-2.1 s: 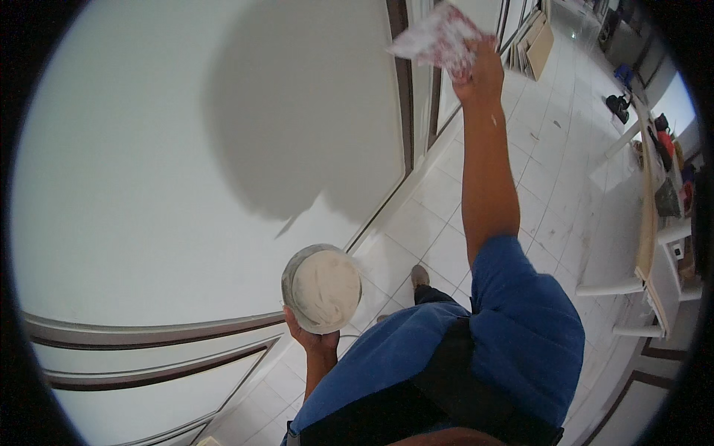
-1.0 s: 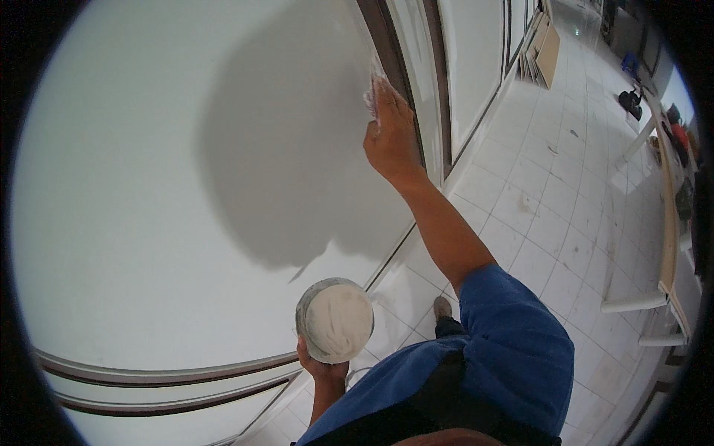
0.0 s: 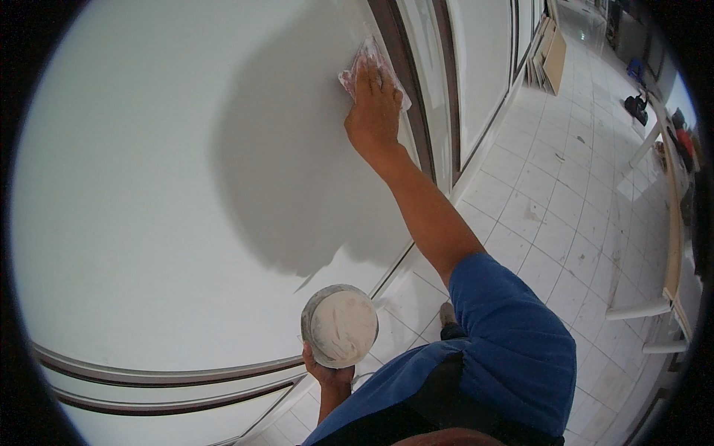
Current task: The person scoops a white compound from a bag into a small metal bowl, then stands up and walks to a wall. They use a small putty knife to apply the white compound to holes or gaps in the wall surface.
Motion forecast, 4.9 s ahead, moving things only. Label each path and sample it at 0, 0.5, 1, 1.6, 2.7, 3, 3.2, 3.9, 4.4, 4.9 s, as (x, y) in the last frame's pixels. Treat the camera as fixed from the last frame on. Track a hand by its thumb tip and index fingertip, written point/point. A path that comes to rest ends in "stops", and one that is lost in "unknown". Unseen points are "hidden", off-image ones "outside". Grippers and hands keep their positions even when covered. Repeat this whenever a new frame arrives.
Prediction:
small metal bowl of white compound: (340, 326) (338, 327) (339, 328) (340, 324) (341, 324) (340, 324) (338, 328) (338, 343) (342, 347) (346, 344)
wide red scraper smeared with white compound: (373, 74) (394, 143) (411, 190) (408, 150) (431, 49) (433, 188) (426, 213) (425, 241) stops
left hand: (305, 343)/(320, 318) (303, 344)/(318, 321) (303, 343)/(319, 318) (305, 341)/(319, 316) (306, 344)/(320, 318) (303, 340)/(319, 317) (300, 342)/(316, 320) (298, 351)/(316, 333) stops
right hand: (361, 100)/(365, 61) (386, 163)/(395, 134) (410, 190)/(412, 173) (416, 132)/(411, 129) (443, 36)/(436, 34) (442, 179)/(439, 173) (433, 206)/(431, 202) (432, 235)/(428, 234) stops

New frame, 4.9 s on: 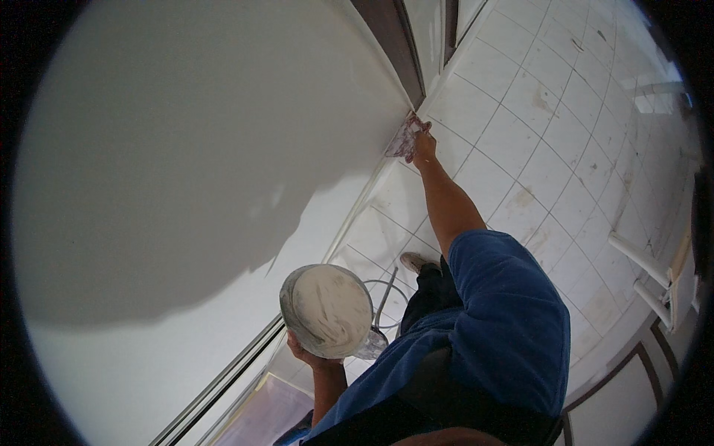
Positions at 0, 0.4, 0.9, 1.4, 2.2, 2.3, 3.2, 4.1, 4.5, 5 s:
small metal bowl of white compound: (327, 311) (329, 308) (331, 297) (331, 285) (320, 280) (323, 284) (336, 302) (401, 336) (415, 343) (452, 385)
wide red scraper smeared with white compound: (406, 137) (402, 132) (389, 102) outside hidden hidden (500, 129) (466, 154) (462, 164) (523, 280)
left hand: (286, 332)/(300, 303) (288, 328)/(301, 300) (293, 318)/(308, 286) (298, 307)/(311, 277) (299, 305)/(303, 275) (302, 309)/(305, 279) (310, 331)/(313, 300) (380, 378)/(373, 335) (395, 382)/(386, 344) (444, 417)/(423, 387)
right hand: (416, 132)/(412, 128) (411, 123)/(406, 121) (400, 85)/(396, 84) outside unknown

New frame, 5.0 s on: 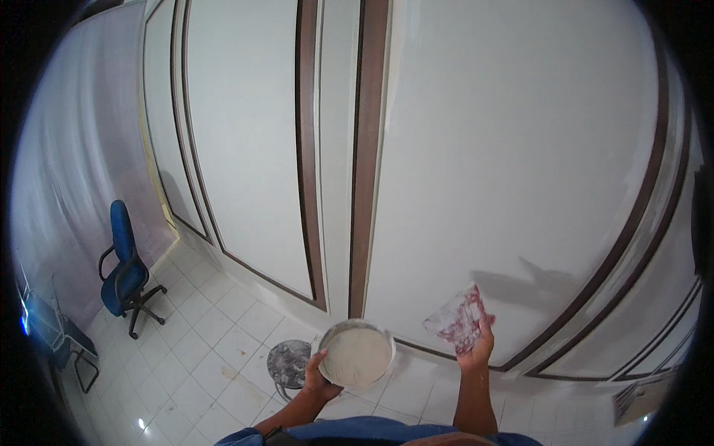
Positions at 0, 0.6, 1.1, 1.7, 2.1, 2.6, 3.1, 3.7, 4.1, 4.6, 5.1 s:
small metal bowl of white compound: (356, 355) (344, 357) (338, 350) (333, 345) (334, 346) (302, 343) (298, 345) (298, 336) (303, 336) (288, 336) (253, 361)
wide red scraper smeared with white compound: (460, 320) (435, 313) (402, 323) (397, 322) (390, 321) (332, 320) (321, 337) (319, 351) (329, 361) (345, 346) (311, 250)
small gray putty knife: hidden (289, 346) (288, 341) (287, 334) (286, 334) (255, 332) (257, 335) (258, 329) (266, 339) (244, 330) hidden
left hand: (325, 353)/(344, 342) (306, 360)/(335, 352) (296, 333)/(331, 332) (297, 325)/(332, 330) (296, 325)/(328, 332) (270, 329)/(299, 336) (274, 334)/(295, 339) (275, 325)/(299, 331) (285, 331)/(305, 338) (245, 320)/(283, 321) (204, 339)/(247, 336)
right hand: (485, 316)/(474, 302) (469, 304)/(456, 298) (425, 291)/(412, 294) (423, 298)/(411, 300) (400, 296)/(396, 300) (340, 323)/(337, 319) (328, 337)/(327, 337) (316, 348)/(321, 344) (325, 349)/(330, 349) (352, 322)/(342, 317) (324, 231)/(330, 216)

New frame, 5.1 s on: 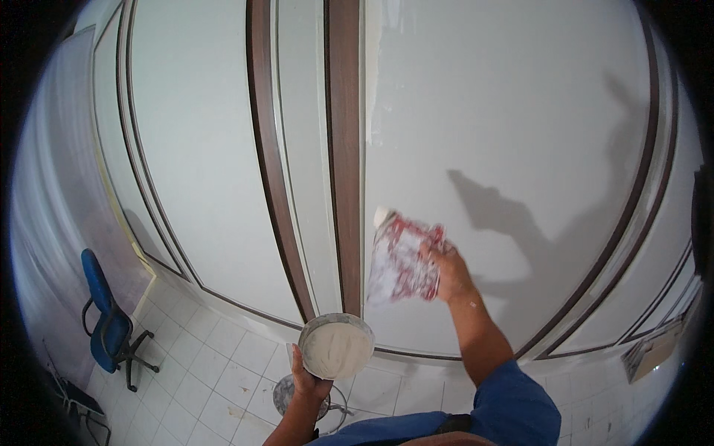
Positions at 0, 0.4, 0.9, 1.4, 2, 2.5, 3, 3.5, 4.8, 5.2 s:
small metal bowl of white compound: (336, 347) (339, 326) (333, 323) (330, 322) hidden hidden (333, 319) hidden (328, 299) (320, 289)
wide red scraper smeared with white compound: (405, 258) (422, 170) (429, 149) (433, 165) (432, 175) (439, 193) (437, 128) (433, 154) (432, 186) (437, 198)
small gray putty knife: hidden hidden hidden hidden hidden hidden hidden hidden (286, 303) (275, 290)
left hand: (289, 345)/(320, 332) (301, 321)/(326, 314) (297, 318)/(321, 313) (295, 319)/(317, 313) unknown
right hand: (418, 248)/(409, 239) (426, 165)/(424, 157) (426, 163)/(414, 147) (425, 181)/(415, 165) (421, 192)/(413, 176) (433, 210)/(424, 193) (433, 144)/(420, 129) (430, 170)/(417, 155) (419, 204)/(411, 188) (424, 215)/(416, 199)

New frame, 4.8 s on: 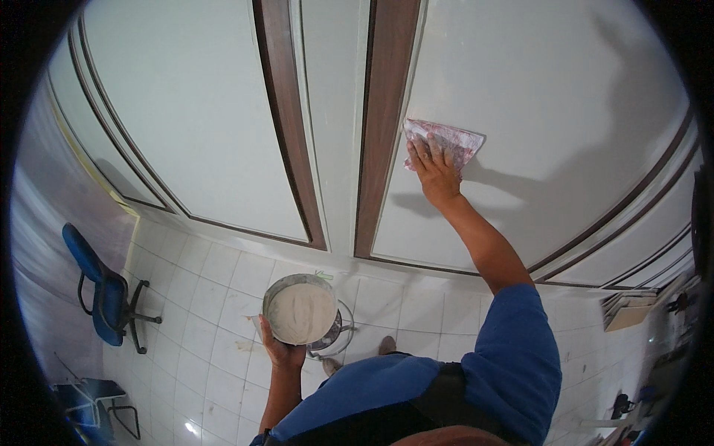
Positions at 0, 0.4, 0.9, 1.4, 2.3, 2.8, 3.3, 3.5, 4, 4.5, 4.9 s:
wide red scraper smeared with white compound: (442, 144) (446, 157) (463, 73) (466, 48) (431, 154) (424, 176) (414, 202) (414, 216) (462, 66) (463, 59) (458, 98)
small gray putty knife: (257, 323) (242, 320) (248, 312) (261, 320) (261, 320) (261, 319) (263, 319) hidden hidden hidden hidden
left hand: (259, 316)/(282, 297) (244, 314)/(269, 294) (248, 304)/(274, 285) (262, 315)/(283, 294) unknown
right hand: (420, 165)/(411, 142) (424, 175)/(417, 153) (447, 104)/(433, 74) (453, 70)/(437, 41) (417, 176)/(405, 152) (408, 195)/(398, 175) (398, 215)/(395, 200) (401, 231)/(397, 215) (450, 91)/(434, 62) (449, 79)/(434, 52) (442, 120)/(428, 94)

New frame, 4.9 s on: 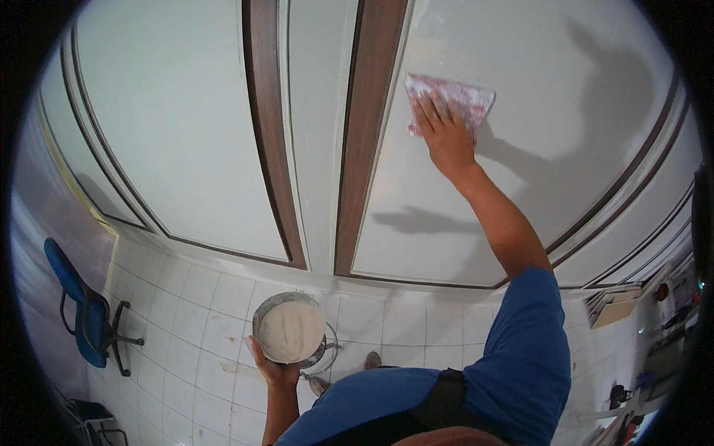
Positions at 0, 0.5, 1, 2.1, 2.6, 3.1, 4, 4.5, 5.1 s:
small metal bowl of white compound: (289, 328) (289, 326) (285, 330) (272, 334) (279, 329) (316, 321) (391, 319) (378, 320) (363, 338)
wide red scraper smeared with white compound: (448, 105) (468, 45) (442, 107) (391, 242) (401, 285) (406, 301) (402, 330) (391, 332) (393, 324)
small gray putty knife: hidden hidden hidden hidden hidden (267, 322) (349, 315) (335, 319) (325, 352)
left hand: (248, 338)/(271, 317) (248, 338)/(270, 317) (246, 341)/(265, 321) (232, 342)/(252, 324) (241, 330)/(263, 315) (280, 319)/(299, 307) (363, 310)/(381, 303) (351, 312)/(367, 304) (333, 344)/(344, 330)
right hand: (432, 128)/(417, 101) (459, 70)/(438, 36) (434, 129)/(415, 100) (380, 259)/(374, 241) (405, 284)/(407, 269) (417, 298)/(416, 284) (423, 335)/(414, 330) (417, 336)/(409, 333) (401, 326)/(388, 313)

